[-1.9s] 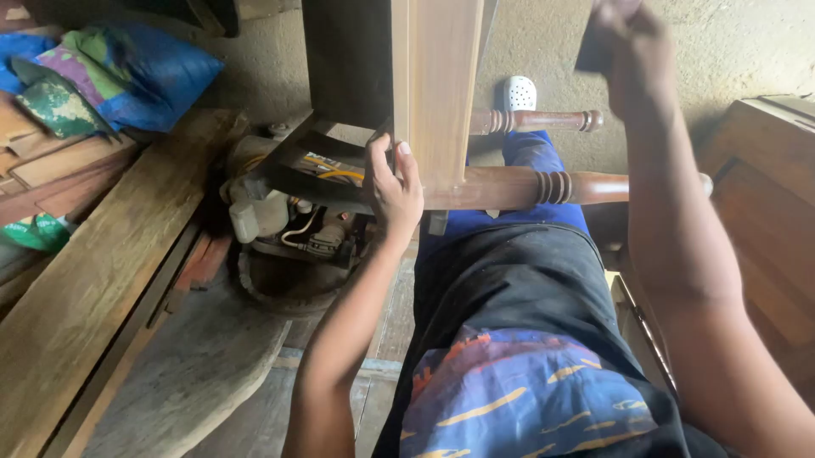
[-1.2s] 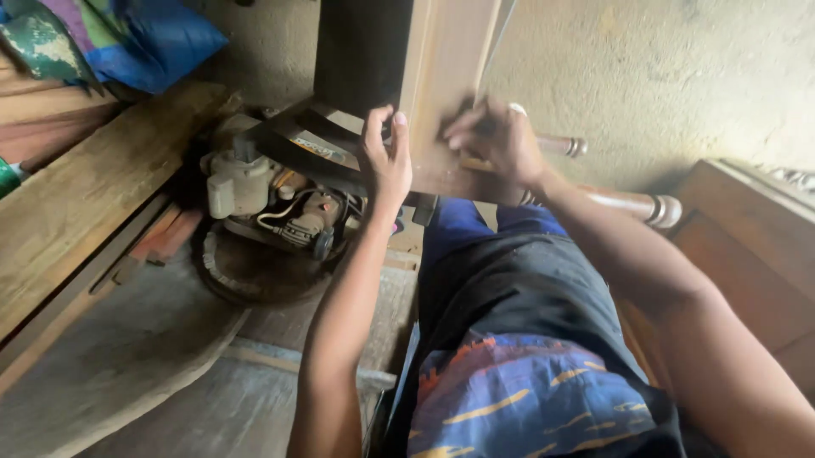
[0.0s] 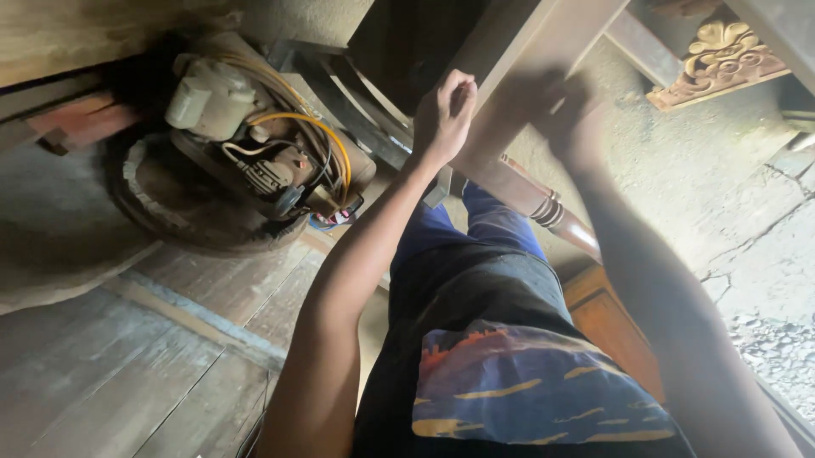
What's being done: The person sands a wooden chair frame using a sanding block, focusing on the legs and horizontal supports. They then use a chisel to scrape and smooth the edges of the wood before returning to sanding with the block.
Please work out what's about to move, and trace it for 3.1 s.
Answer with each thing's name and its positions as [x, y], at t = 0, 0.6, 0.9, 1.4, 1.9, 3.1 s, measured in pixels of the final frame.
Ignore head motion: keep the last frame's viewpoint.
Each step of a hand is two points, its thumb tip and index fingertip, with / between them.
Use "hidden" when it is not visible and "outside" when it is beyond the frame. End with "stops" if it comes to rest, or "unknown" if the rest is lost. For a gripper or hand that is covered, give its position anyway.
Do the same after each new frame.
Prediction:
reddish sanding block: [541, 95] [507, 126] [504, 129] [498, 114] [489, 111] [483, 131]
left hand: [471, 86]/[471, 91] [469, 87]/[469, 92] [466, 89]/[469, 92] [464, 87]/[467, 90] [458, 84]/[469, 91] [449, 92]/[456, 100]
right hand: [532, 105]/[547, 106] [495, 141]/[513, 144] [488, 145]/[515, 145] [474, 133]/[499, 139] [464, 125]/[493, 131] [481, 158]/[467, 157]

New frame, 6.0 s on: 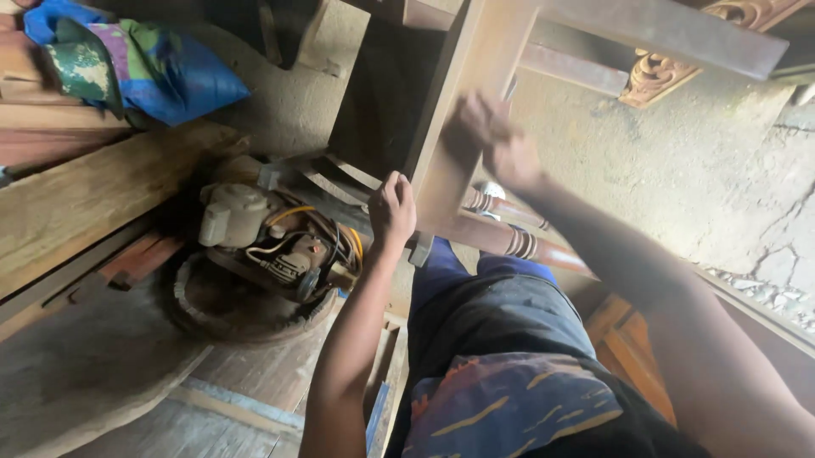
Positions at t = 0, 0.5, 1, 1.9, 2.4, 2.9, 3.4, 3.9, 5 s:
reddish sanding block: [474, 114] [505, 79] [529, 37] [482, 127] [455, 184] [490, 121] [520, 79] [509, 77] [466, 155]
right hand: [513, 93]/[486, 74] [522, 103]/[499, 70] [537, 71]/[515, 38] [495, 132]/[472, 99] [456, 195]/[443, 177] [507, 139]/[485, 122] [526, 110]/[501, 83] [505, 90]/[508, 55] [482, 168]/[466, 137]

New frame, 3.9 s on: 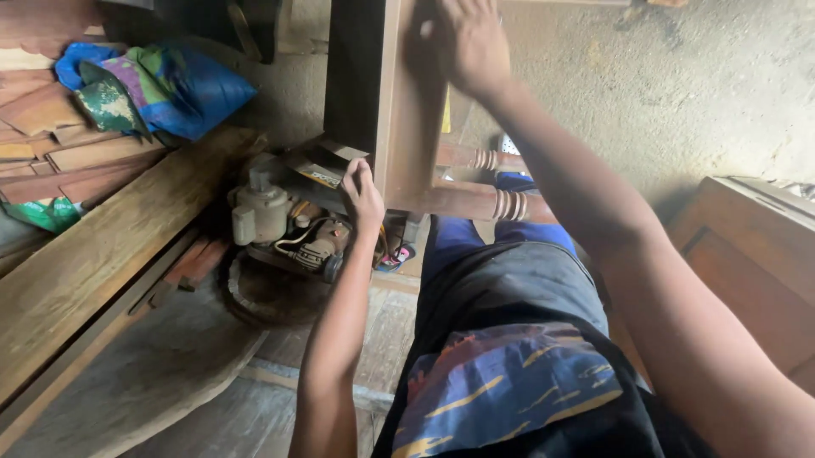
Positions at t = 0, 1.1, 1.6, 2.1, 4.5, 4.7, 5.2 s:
reddish sanding block: [439, 25] [412, 123] [395, 99] [409, 144] [415, 156] [415, 172] [420, 150]
left hand: [359, 163]/[365, 179] [350, 170]/[360, 181] [349, 171]/[358, 175] [349, 180]/[360, 179] [349, 168]/[362, 175] stops
right hand: [440, 41]/[430, 1] [430, 133]/[408, 104] [415, 91]/[391, 79] [438, 127]/[409, 128] [436, 162]/[404, 149] [434, 166]/[421, 151] [429, 166]/[423, 156]

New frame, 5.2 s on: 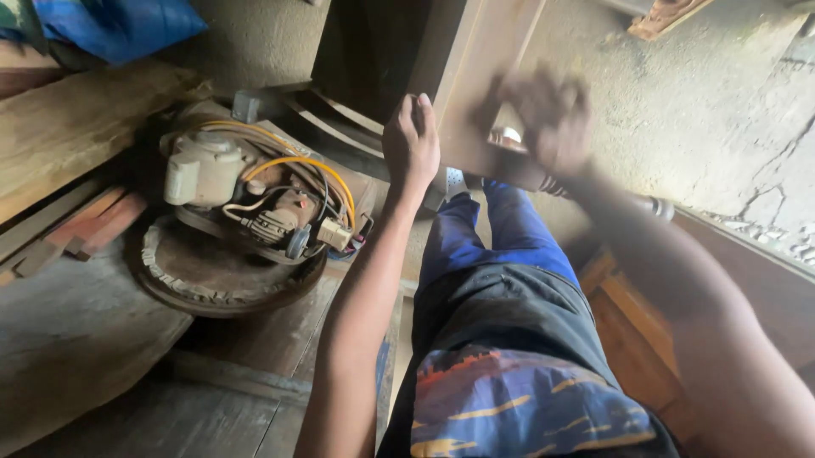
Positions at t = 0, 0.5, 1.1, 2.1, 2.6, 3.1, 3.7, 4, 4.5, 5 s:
reddish sanding block: [512, 92] outside outside [479, 123] [484, 123] [496, 133] [530, 14] [510, 92] [513, 31] [523, 2]
left hand: [420, 99]/[423, 104] [427, 95]/[425, 100] [438, 100]/[440, 121] [490, 145]/[487, 120] [491, 135]/[499, 97] [502, 142]/[508, 107] [526, 56]/[535, 20] [518, 105]/[522, 73] [505, 58]/[529, 11] [513, 29]/outside
right hand: [524, 111]/[508, 102] [558, 26]/outside outside/[628, 11] [583, 176]/[579, 172] [598, 170]/[592, 171] [606, 169]/[599, 173] [601, 172]/[593, 175] [608, 166]/[599, 169] stops

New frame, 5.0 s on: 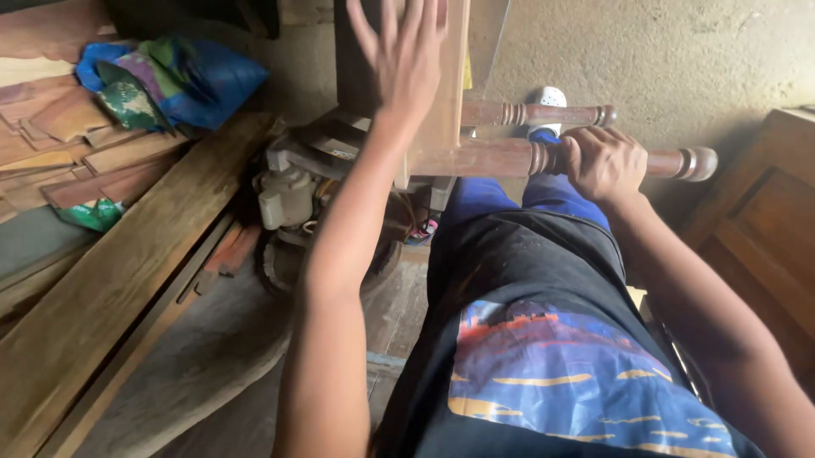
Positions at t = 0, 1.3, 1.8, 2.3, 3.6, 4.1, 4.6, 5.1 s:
reddish sanding block: [430, 13] hidden [351, 157] [392, 212] [426, 166] [531, 176] [510, 181] [454, 164]
right hand: [566, 137]/[568, 144] [560, 123]/[557, 128] [471, 179]/[478, 154] [504, 197]/[510, 166] [430, 188]/[426, 158] [530, 190]/[528, 169] [509, 178]/[511, 193] [453, 150]/[473, 173]

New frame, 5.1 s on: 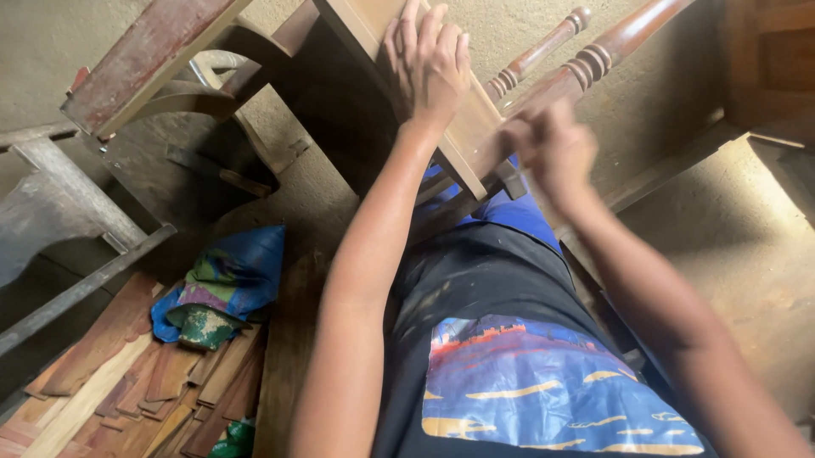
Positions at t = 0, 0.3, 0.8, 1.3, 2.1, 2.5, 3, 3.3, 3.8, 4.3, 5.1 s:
reddish sanding block: [522, 132] [589, 121] hidden hidden hidden hidden hidden hidden hidden hidden hidden
wooden-handled chisel blade: [225, 174] [225, 174] [225, 174] [218, 186] [557, 319] [743, 221] [611, 231] [526, 224] [501, 235] [514, 231] [513, 242]
left hand: [461, 30]/[456, 37] [410, 54]/[410, 36] [255, 175]/[240, 191] [244, 197]/[259, 199] [530, 382]/[508, 362] [558, 199]/[547, 159] [454, 16]/[431, 24] [450, 6]/[428, 18] [446, 7]/[425, 9] stops
right hand: [511, 122]/[546, 124] [579, 99]/[590, 97] [342, 182]/[341, 167] [340, 214]/[326, 197] [562, 246]/[547, 214] [678, 179]/[698, 179] [557, 179]/[556, 158] [521, 185]/[505, 148] [490, 198]/[475, 167] [489, 192]/[488, 161] [492, 195]/[479, 175]

